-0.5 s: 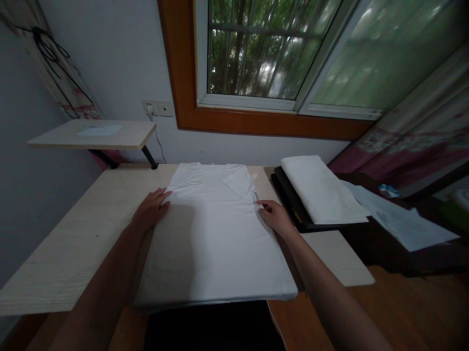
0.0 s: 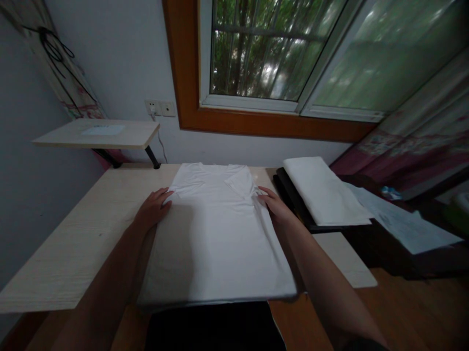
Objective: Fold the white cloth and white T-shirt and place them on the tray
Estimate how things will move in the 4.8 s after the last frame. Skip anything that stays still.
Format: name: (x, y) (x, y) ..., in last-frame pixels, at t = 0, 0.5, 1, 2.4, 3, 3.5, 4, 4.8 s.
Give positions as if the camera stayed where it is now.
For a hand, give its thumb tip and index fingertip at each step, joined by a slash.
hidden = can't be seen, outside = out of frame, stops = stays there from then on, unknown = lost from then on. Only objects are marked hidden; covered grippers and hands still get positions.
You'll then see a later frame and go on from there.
left hand: (170, 202)/(172, 192) (170, 202)/(173, 194) (169, 202)/(173, 194) (174, 205)/(180, 202) (179, 206)/(182, 197) (177, 205)/(181, 197) (180, 205)/(184, 197) (184, 198)/(187, 190)
right hand: (258, 196)/(256, 189) (256, 193)/(252, 190) (250, 180)/(246, 181) (227, 214)/(222, 206) (225, 212)/(221, 204) (221, 212)/(217, 203) (226, 209)/(223, 199) (225, 201)/(221, 191)

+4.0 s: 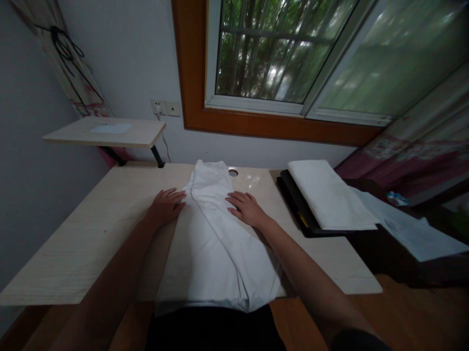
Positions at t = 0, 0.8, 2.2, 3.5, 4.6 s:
white T-shirt: (213, 232) (211, 228) (213, 221) (213, 223) (212, 225)
left hand: (184, 204)/(188, 196) (188, 197)/(190, 190) (187, 216)/(192, 205) (188, 232)/(193, 220) (187, 219)/(192, 213)
right hand: (230, 209)/(226, 200) (228, 202)/(225, 192) (241, 209)/(237, 200) (208, 255)/(203, 255) (235, 212)/(231, 206)

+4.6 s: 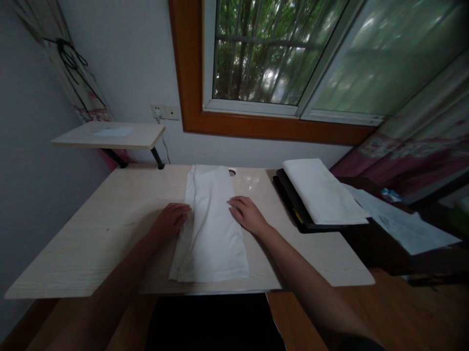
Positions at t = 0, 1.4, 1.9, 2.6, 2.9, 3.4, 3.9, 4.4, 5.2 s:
white T-shirt: (210, 222) (213, 210) (214, 210) (210, 209) (210, 209) (211, 209) (208, 210) (207, 211) (213, 215)
left hand: (186, 216)/(191, 211) (200, 201)/(198, 186) (196, 196)/(196, 183) (196, 201)/(189, 186) (195, 204)/(193, 189) (195, 232)/(197, 208) (187, 225)/(191, 216) (176, 239)/(179, 236) (181, 247)/(188, 245)
right hand: (232, 210)/(228, 203) (200, 264)/(201, 250) (190, 260)/(194, 255) (188, 249)/(189, 249) (191, 254)/(192, 248) (209, 254)/(210, 255) (221, 253)/(219, 246) (238, 253)/(233, 249) (241, 254)/(252, 262)

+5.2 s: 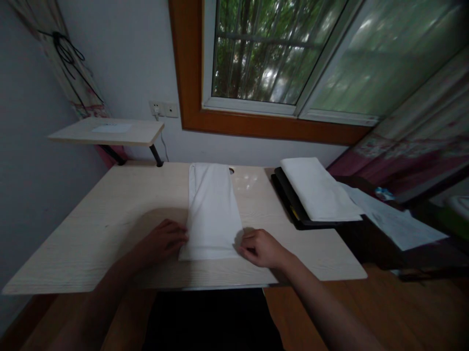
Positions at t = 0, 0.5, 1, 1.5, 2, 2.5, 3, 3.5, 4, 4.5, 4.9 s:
white T-shirt: (212, 212) (212, 212) (214, 221) (215, 222) (220, 225) (221, 228) (221, 228) (221, 234) (221, 234) (218, 234) (218, 229)
left hand: (180, 242)/(187, 241) (186, 249)/(183, 255) (188, 260)/(179, 269) (189, 215)/(194, 211) (187, 234)/(191, 237) (193, 215)/(198, 212) (194, 194)/(197, 192) (205, 188)/(203, 176) (202, 180)/(203, 170) (193, 186)/(197, 175) (197, 189)/(200, 184)
right hand: (239, 249)/(250, 257) (232, 234)/(238, 239) (237, 253)/(246, 260) (237, 224)/(240, 228) (244, 245)/(255, 254) (239, 219)/(238, 223) (234, 219)/(233, 222) (202, 224)/(197, 226) (199, 221)/(195, 220) (200, 221)/(191, 219) (228, 211)/(224, 204)

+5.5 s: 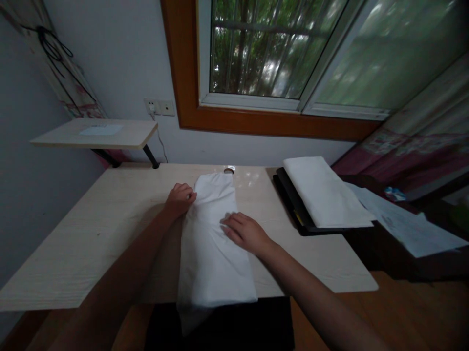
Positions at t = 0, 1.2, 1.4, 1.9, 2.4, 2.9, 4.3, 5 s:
left hand: (195, 194)/(193, 199) (204, 191)/(204, 190) (202, 186)/(202, 185) (207, 183)/(205, 182) (205, 182)/(203, 182) (201, 183)/(201, 182) (213, 200)/(215, 191) (206, 193)/(209, 183)
right hand: (226, 229)/(222, 224) (231, 216)/(228, 211) (231, 216)/(227, 210) (226, 191)/(218, 183) (225, 185)/(225, 185) (230, 181)/(230, 175) (223, 200)/(222, 189) (235, 193)/(234, 182)

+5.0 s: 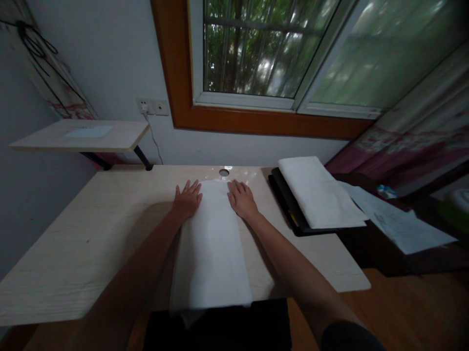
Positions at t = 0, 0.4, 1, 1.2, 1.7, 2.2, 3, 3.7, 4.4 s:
white T-shirt: (211, 246) (211, 246) (211, 246) (210, 244) (207, 237) (207, 234) (207, 234) (207, 237) (209, 233)
left hand: (201, 195)/(203, 185) (197, 195)/(201, 185) (185, 227)/(191, 220) (184, 225)/(191, 216) (183, 202)/(189, 195) (183, 190)/(189, 184) (188, 202)/(193, 193) (182, 220)/(187, 209) (186, 200)/(191, 192)
right hand: (230, 195)/(229, 184) (231, 208)/(229, 198) (235, 228)/(231, 217) (235, 225)/(230, 214) (228, 202)/(225, 195) (227, 191)/(225, 184) (227, 197)/(224, 189) (223, 221)/(218, 208) (225, 201)/(223, 192)

